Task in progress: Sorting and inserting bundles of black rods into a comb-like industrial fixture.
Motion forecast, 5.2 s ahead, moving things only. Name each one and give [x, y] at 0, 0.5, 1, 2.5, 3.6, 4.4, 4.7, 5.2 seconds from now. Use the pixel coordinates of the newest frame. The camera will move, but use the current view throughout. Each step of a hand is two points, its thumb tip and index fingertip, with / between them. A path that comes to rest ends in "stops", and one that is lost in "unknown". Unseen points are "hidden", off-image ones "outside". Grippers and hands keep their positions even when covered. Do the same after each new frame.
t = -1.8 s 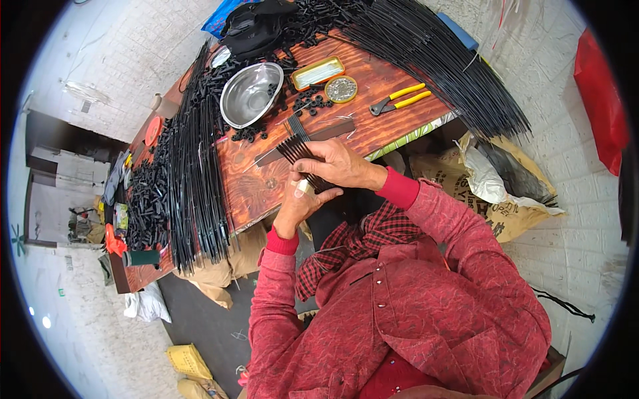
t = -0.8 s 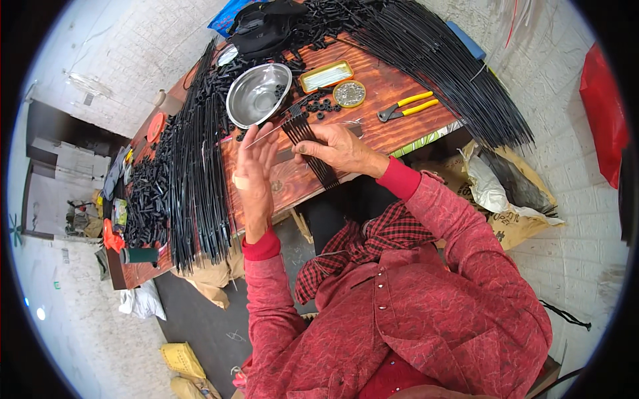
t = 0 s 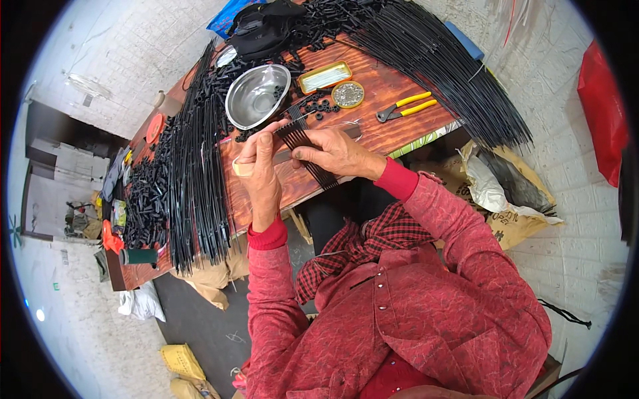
bundle of black umbrella ribs: [305, 148] [307, 152] [314, 158] [321, 189] [325, 196] [332, 191] stops
thin metal wire: [290, 124] [292, 140] [294, 153] hidden [327, 191] [346, 205] stops
left hand: [262, 133]/[274, 122] [341, 200]/[322, 160] [346, 190]/[332, 164] [350, 221]/[341, 192] [349, 213]/[341, 187] [353, 217]/[348, 205] [355, 218]/[351, 208] [355, 219]/[345, 202]
right hand: [295, 153]/[290, 151] [303, 160]/[300, 154] [308, 168]/[304, 163] [318, 206]/[316, 202] [325, 219]/[319, 211] [330, 135]/[318, 134] [336, 129]/[332, 126] [330, 120]/[333, 115]

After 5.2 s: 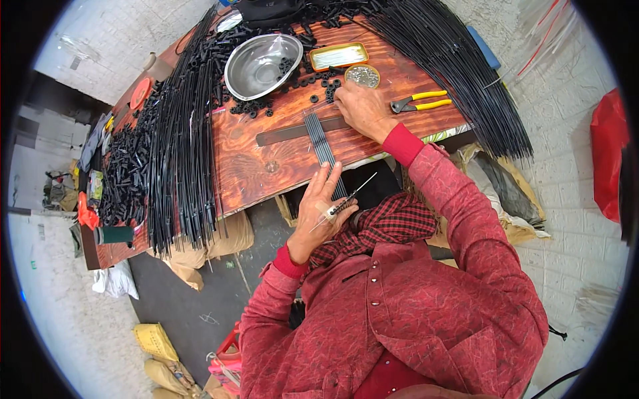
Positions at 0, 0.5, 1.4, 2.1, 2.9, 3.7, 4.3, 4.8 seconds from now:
bundle of black umbrella ribs: [333, 178] [333, 180] [332, 187] [346, 168] [383, 149] [385, 184] [367, 219] [379, 240]
thin metal wire: [348, 197] [344, 191] hidden hidden [364, 217] [366, 253] [334, 273] [330, 277]
left hand: [355, 210]/[346, 192] [352, 209]/[349, 199] [354, 205]/[355, 186] [320, 163]/[337, 138] [337, 185]/[344, 181] [367, 252]/[344, 239] [336, 266]/[335, 257] [334, 276]/[335, 272]
right hand: [338, 102]/[342, 97] [332, 102]/[335, 99] [341, 213]/[333, 194] [352, 202]/[344, 192] [492, 17]/[460, 21] [422, 58]/[417, 72] [396, 232]/[392, 214] [366, 255]/[377, 252]

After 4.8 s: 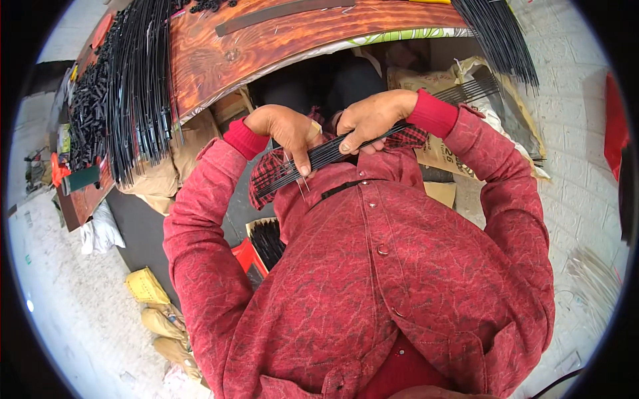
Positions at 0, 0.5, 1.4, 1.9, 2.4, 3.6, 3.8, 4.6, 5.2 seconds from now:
bundle of black umbrella ribs: [359, 138] [367, 133] [336, 32] [310, 43] [305, 46] [371, 185] [372, 184] stops
thin metal wire: [301, 182] [296, 162] hidden hidden hidden hidden hidden [338, 40] [333, 41]
left hand: [306, 180]/[307, 177] [307, 145]/[312, 133] [257, 5]/outside [315, 12]/[328, 9] [303, 10]/[314, 13] [352, 61]/[364, 63] [347, 63]/[362, 66] [316, 31]/[333, 26] [317, 41]/[320, 32]
right hand: [344, 154]/[358, 152] [339, 144]/[358, 148] outside [309, 61]/[300, 72] outside [373, 114]/[360, 99] [339, 99]/[324, 104] [338, 100]/[326, 104] [343, 87]/[325, 92]

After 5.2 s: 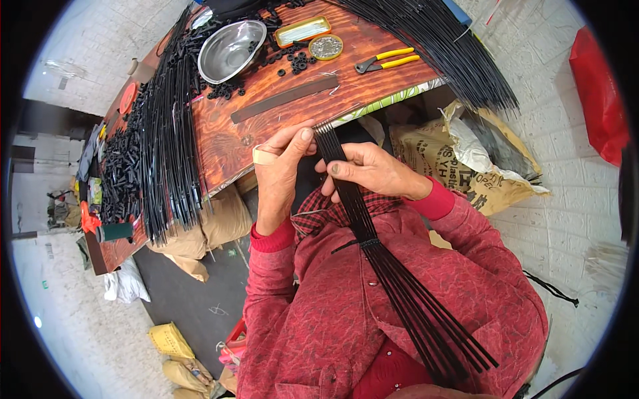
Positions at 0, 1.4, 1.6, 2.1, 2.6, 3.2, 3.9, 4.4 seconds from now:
bundle of black umbrella ribs: [367, 240] [369, 241] [368, 241] [368, 243] [365, 234] [361, 221] [362, 220] [367, 203]
thin metal wire: [319, 130] [322, 131] [322, 130] [321, 135] [325, 124] [328, 118] [327, 119] [336, 113]
left hand: [307, 133]/[310, 123] [307, 137]/[307, 131] [307, 137]/[306, 132] [305, 139]/[304, 134] [245, 104]/[250, 100] [256, 72]/[261, 70] [287, 58]/[289, 54] [271, 33]/[274, 25]
right hand: [331, 167]/[320, 172] [331, 159]/[319, 154] [327, 160]/[321, 157] [326, 163]/[327, 165] [328, 151]/[332, 157] [329, 142]/[331, 148] [329, 142]/[332, 147] [337, 133]/[340, 141]

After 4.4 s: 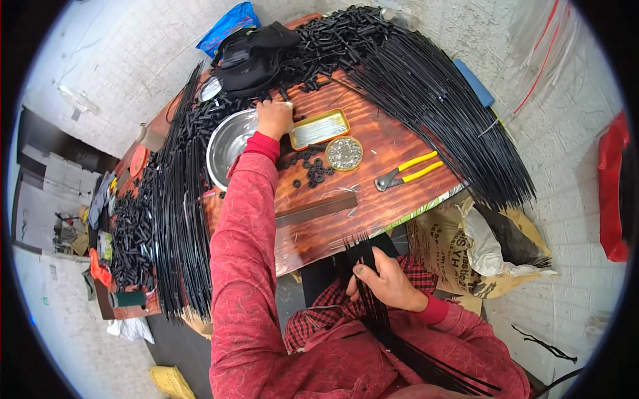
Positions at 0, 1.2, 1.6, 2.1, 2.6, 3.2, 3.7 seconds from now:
bundle of black umbrella ribs: [381, 331] [384, 345] [380, 351] [378, 350] [386, 343] stops
thin metal wire: [356, 240] [357, 250] [355, 253] [350, 255] [365, 246] stops
left hand: [286, 116]/[290, 105] [289, 198]/[299, 180] [267, 199]/[271, 199] [301, 170]/[301, 160] [317, 147]/[313, 143] [323, 150]/[315, 143] [328, 148]/[313, 143]
right hand: [357, 265]/[359, 268] [358, 279]/[359, 278] [355, 283]/[356, 282] [350, 284]/[354, 284] [366, 275]/[366, 276] [361, 282]/[362, 281] [361, 280]/[361, 278]

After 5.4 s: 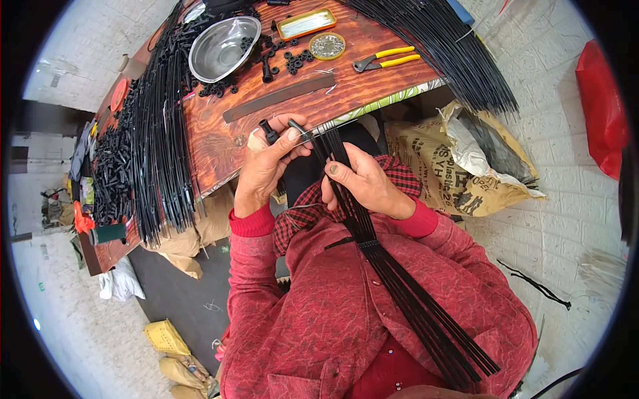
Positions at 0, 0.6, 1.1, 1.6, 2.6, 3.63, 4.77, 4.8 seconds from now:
thin metal wire: [318, 135] [319, 134] [312, 135] [313, 132] [305, 136] [298, 140] [303, 136] [302, 136]
black plastic flanged sleeve: [270, 132] [270, 131] [262, 136] [259, 149] [266, 152] [256, 161] [271, 148] [272, 147]
black plastic notched tip: [299, 129] [301, 129] [294, 132] [295, 131] [289, 134] [286, 138] [295, 133] [295, 133]
left hand: [295, 129]/[301, 119] [297, 131]/[303, 120] [289, 135]/[294, 126] [293, 147]/[291, 124] [292, 149]/[289, 130] [286, 149]/[289, 134] [294, 146]/[296, 133] [295, 145]/[296, 133]
right hand: [330, 162]/[327, 167] [328, 161]/[326, 167] [321, 164]/[320, 166] [319, 162]/[322, 165] [314, 170]/[320, 173] [312, 163]/[303, 179] [308, 146]/[292, 149] [309, 145]/[293, 149]

